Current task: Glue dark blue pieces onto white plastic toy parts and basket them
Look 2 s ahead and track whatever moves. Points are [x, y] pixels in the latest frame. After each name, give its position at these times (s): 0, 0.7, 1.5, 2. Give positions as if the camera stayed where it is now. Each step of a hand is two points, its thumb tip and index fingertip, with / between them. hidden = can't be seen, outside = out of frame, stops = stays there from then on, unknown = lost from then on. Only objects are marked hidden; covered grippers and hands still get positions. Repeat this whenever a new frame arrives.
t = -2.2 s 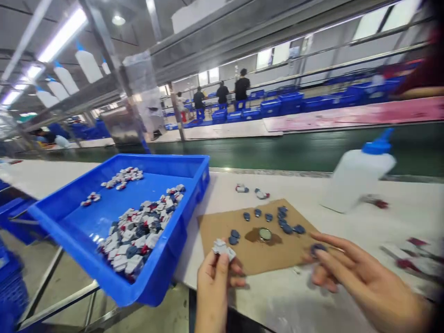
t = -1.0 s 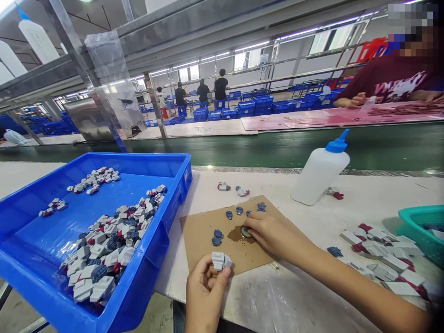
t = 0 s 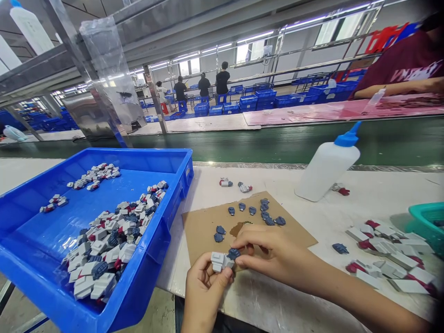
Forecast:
white plastic toy part: [221, 262] [224, 265] [232, 275] [244, 299]
dark blue plastic piece: [234, 253] [236, 258] [237, 263] [246, 285]
left hand: [232, 263]/[228, 259] [234, 267]/[231, 261] [239, 275]/[226, 267] [234, 299]/[239, 305]
right hand: [237, 257]/[234, 254] [237, 264]/[235, 262] [237, 316]/[228, 254] outside/[250, 289]

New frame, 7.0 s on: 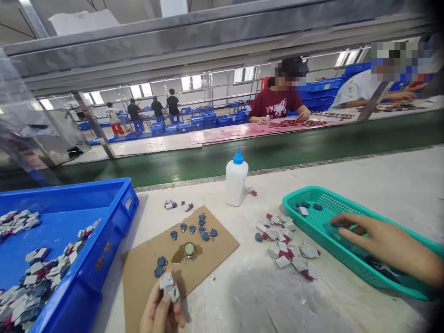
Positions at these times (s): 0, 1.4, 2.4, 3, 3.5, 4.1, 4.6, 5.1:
white plastic toy part: [169, 286] [165, 284] [164, 287] [165, 291] [161, 299] [181, 313] outside [176, 331]
dark blue plastic piece: hidden [182, 241] [172, 279] [173, 282] [168, 283] [184, 296] [189, 318] [185, 321]
left hand: [171, 287]/[171, 269] [163, 289]/[162, 268] [168, 292]/[164, 276] [170, 295]/[165, 284] [165, 299]/[165, 295] [167, 313]/[178, 290] [166, 330]/[182, 304] [160, 321]/[170, 300]
right hand: [337, 222]/[336, 223] [186, 238]/[186, 242] [171, 282]/[172, 280] [171, 307]/[167, 278] outside/[163, 279] outside/[173, 292] outside/[165, 312] outside/[163, 306]

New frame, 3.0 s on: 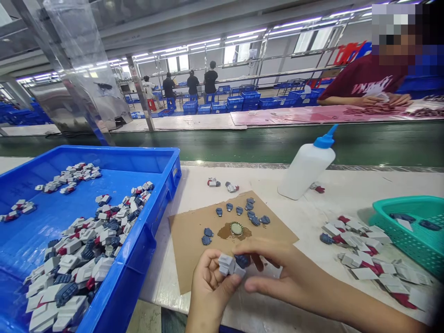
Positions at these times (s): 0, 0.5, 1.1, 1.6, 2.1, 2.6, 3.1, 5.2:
white plastic toy part: [229, 265] [227, 271] [246, 291] [252, 312] [243, 305] [238, 294] [258, 306] hidden
dark blue plastic piece: [242, 260] [234, 258] [248, 276] [259, 300] [253, 300] [242, 291] [263, 293] hidden
left hand: [239, 271]/[225, 258] [237, 274]/[224, 268] [232, 285]/[232, 267] [234, 301]/[238, 281] [224, 290]/[224, 273] [303, 258]/[288, 250] [240, 283]/[226, 259] [437, 328]/[419, 282]
right hand: [244, 284]/[232, 254] [229, 306]/[225, 253] outside/[237, 268] outside/[236, 285] outside/[232, 279] [215, 294]/[212, 268] outside/[252, 284] outside

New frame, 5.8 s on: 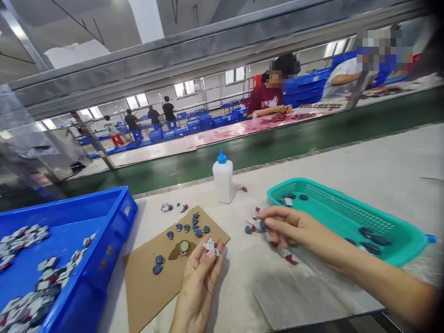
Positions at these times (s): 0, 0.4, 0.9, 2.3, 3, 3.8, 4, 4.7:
white plastic toy part: [211, 247] [164, 268] [147, 285] [159, 286] [152, 285] [156, 283] [158, 281] [158, 296]
dark blue plastic piece: [263, 225] [191, 250] [176, 244] [163, 273] [158, 274] [163, 274] [166, 273] [165, 285]
left hand: [214, 250]/[206, 237] [164, 270]/[162, 259] [144, 286]/[149, 270] [168, 283]/[164, 278] [158, 282]/[159, 282] [161, 277]/[163, 278] [163, 277]/[165, 279] [151, 288]/[165, 282]
right hand: [263, 219]/[258, 220] [188, 244]/[190, 246] [177, 241]/[175, 244] [161, 277]/[164, 276] [158, 311]/[146, 266] [154, 301]/[151, 266] [155, 299]/[161, 273] outside/[160, 279]

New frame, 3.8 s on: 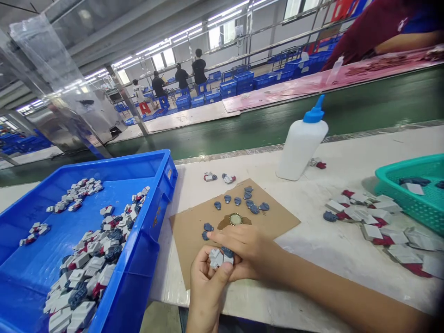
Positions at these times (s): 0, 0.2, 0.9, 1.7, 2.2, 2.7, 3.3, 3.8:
white plastic toy part: [219, 259] [220, 257] [225, 274] hidden hidden hidden hidden hidden
dark blue plastic piece: [228, 252] [229, 251] [231, 264] hidden hidden hidden hidden hidden
white plastic toy part: hidden hidden hidden hidden hidden hidden [434, 289] [252, 268]
dark blue plastic piece: hidden hidden hidden hidden hidden hidden outside [359, 186]
left hand: [232, 258]/[227, 256] [231, 257]/[227, 256] [219, 266]/[228, 259] unknown
right hand: [218, 276]/[208, 238] [219, 274]/[218, 247] [224, 313]/[222, 255] outside outside/[440, 201] outside outside [363, 192]/[348, 186]

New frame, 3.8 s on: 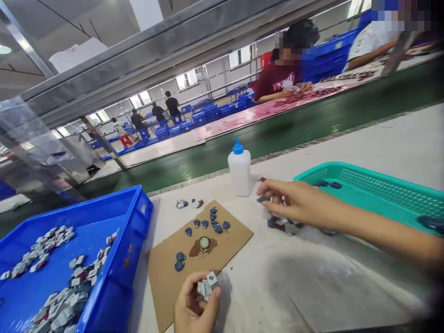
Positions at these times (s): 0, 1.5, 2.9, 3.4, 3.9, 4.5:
white plastic toy part: [207, 285] [181, 288] [175, 289] [178, 290] [179, 297] [197, 331]
dark blue plastic piece: [263, 198] [182, 272] [181, 276] [185, 281] [186, 287] [201, 313]
left hand: [218, 282]/[206, 269] [186, 285]/[184, 271] [177, 288]/[175, 282] [179, 287]/[179, 283] [179, 295]/[177, 285] [189, 327]/[197, 307]
right hand: [264, 202]/[259, 199] [182, 276]/[185, 273] [178, 312]/[168, 259] [176, 322]/[181, 283] outside/[184, 286] outside/[182, 309]

